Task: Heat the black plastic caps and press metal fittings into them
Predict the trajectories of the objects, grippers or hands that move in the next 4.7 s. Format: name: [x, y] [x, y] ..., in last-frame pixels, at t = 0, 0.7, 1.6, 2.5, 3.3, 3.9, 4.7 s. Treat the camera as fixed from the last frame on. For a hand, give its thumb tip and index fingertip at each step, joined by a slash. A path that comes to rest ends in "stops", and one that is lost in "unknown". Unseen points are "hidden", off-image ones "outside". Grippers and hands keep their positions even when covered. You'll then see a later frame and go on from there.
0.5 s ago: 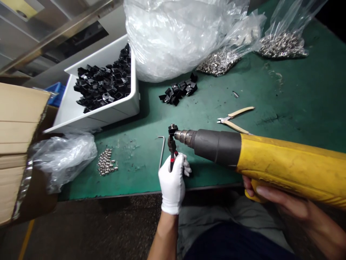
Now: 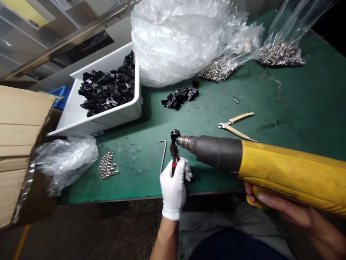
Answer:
yellow heat gun: [269, 166] [269, 167] [269, 167] [272, 167] [273, 169] [277, 166] [279, 165]
red and black pliers: [175, 157] [175, 157] [175, 157] [176, 157] [176, 158] [170, 166] [170, 171]
black plastic cap with metal fitting: [175, 134] [175, 134] [176, 134] [177, 135] [178, 135] [172, 145] [174, 149]
left hand: [183, 158]/[187, 166] [184, 158]/[187, 164] [184, 158]/[187, 164] [184, 160]/[187, 166] [185, 159]/[187, 168] [161, 170]/[185, 175] [162, 170]/[186, 180]
right hand: [254, 190]/[250, 193] [254, 191]/[251, 195] [255, 191]/[251, 194] [257, 189]/[251, 193] [258, 191]/[250, 192] [264, 191]/[254, 189] [271, 195]/[254, 190]

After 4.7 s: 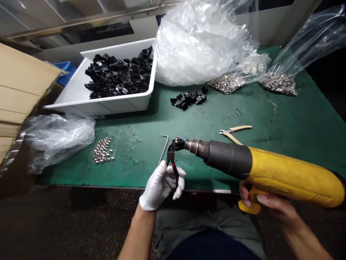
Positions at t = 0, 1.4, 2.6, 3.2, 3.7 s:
yellow heat gun: [268, 171] [269, 169] [265, 169] [266, 168] [285, 172]
red and black pliers: [172, 163] [168, 167] [167, 170] [167, 170] [172, 172]
black plastic cap with metal fitting: [179, 144] [177, 150] [177, 158] [176, 158] [185, 156]
left hand: [164, 162]/[185, 174] [163, 166]/[179, 173] [161, 171]/[177, 180] [161, 170]/[176, 179] [176, 174]/[177, 171]
right hand: [259, 195]/[244, 191] [264, 197]/[247, 194] [265, 197]/[248, 198] [266, 198]/[249, 197] [291, 200]/[269, 198]

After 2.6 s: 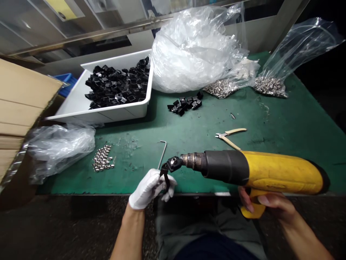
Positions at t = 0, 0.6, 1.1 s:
yellow heat gun: [259, 170] [260, 170] [279, 173]
black plastic cap with metal fitting: [175, 163] [174, 163] [183, 161]
left hand: [159, 177]/[175, 185] [159, 176]/[175, 184] [175, 179]/[175, 176]
right hand: [260, 199]/[245, 200] [261, 199]/[246, 199] [285, 200]/[265, 199]

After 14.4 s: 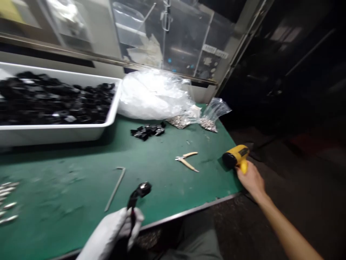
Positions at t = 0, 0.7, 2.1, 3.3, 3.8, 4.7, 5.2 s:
red and black pliers: [132, 206] [135, 209] [152, 223] [161, 220] [162, 212] [185, 175] [195, 167]
black plastic cap with metal fitting: [144, 189] [146, 189] [155, 196] [163, 194] [164, 187] [181, 159] [189, 153]
cream-handled cutters: [185, 160] [185, 160] [174, 213] [179, 211] [192, 175] [202, 162] [202, 162]
silver hex key: [116, 187] [116, 187] [116, 187] [116, 187] [116, 187] [119, 179] [137, 180]
left hand: [130, 208]/[140, 221] [133, 210]/[142, 225] [146, 224]/[165, 239] [160, 220]/[173, 225] [149, 217]/[172, 218] [122, 184]/[116, 183] [137, 185]/[137, 184]
right hand: [237, 167]/[241, 163] [237, 174]/[246, 162] [176, 208]/[169, 219] [178, 202]/[170, 219] [188, 182]/[194, 166] [184, 180]/[177, 185] [197, 172]/[191, 173]

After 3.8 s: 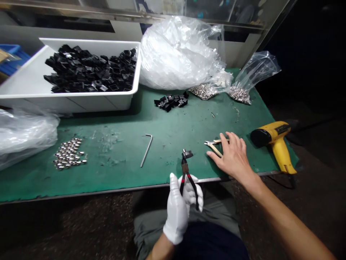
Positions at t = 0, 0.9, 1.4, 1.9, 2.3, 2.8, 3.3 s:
red and black pliers: [186, 174] [209, 146] [222, 139] [214, 165] [209, 168] [205, 178] [206, 186]
black plastic cap with metal fitting: [188, 154] [206, 129] [215, 123] [198, 152] [192, 157] [187, 171] [190, 178]
cream-handled cutters: [216, 147] [228, 135] stops
silver hex key: [147, 149] [148, 143] [163, 145] [179, 153] [179, 162] [176, 173] [178, 180]
left hand: [175, 175]/[196, 180] [151, 146]/[146, 145] [163, 149]/[163, 148] [179, 162]/[180, 158] [180, 168]/[180, 164] [175, 178]/[177, 175] [175, 186]/[179, 182]
right hand: [212, 153]/[219, 138] [209, 150]/[200, 154] [223, 143]/[216, 145] [217, 173]/[212, 174] [212, 175]/[209, 178] [208, 183]/[202, 190] [208, 196]/[207, 201]

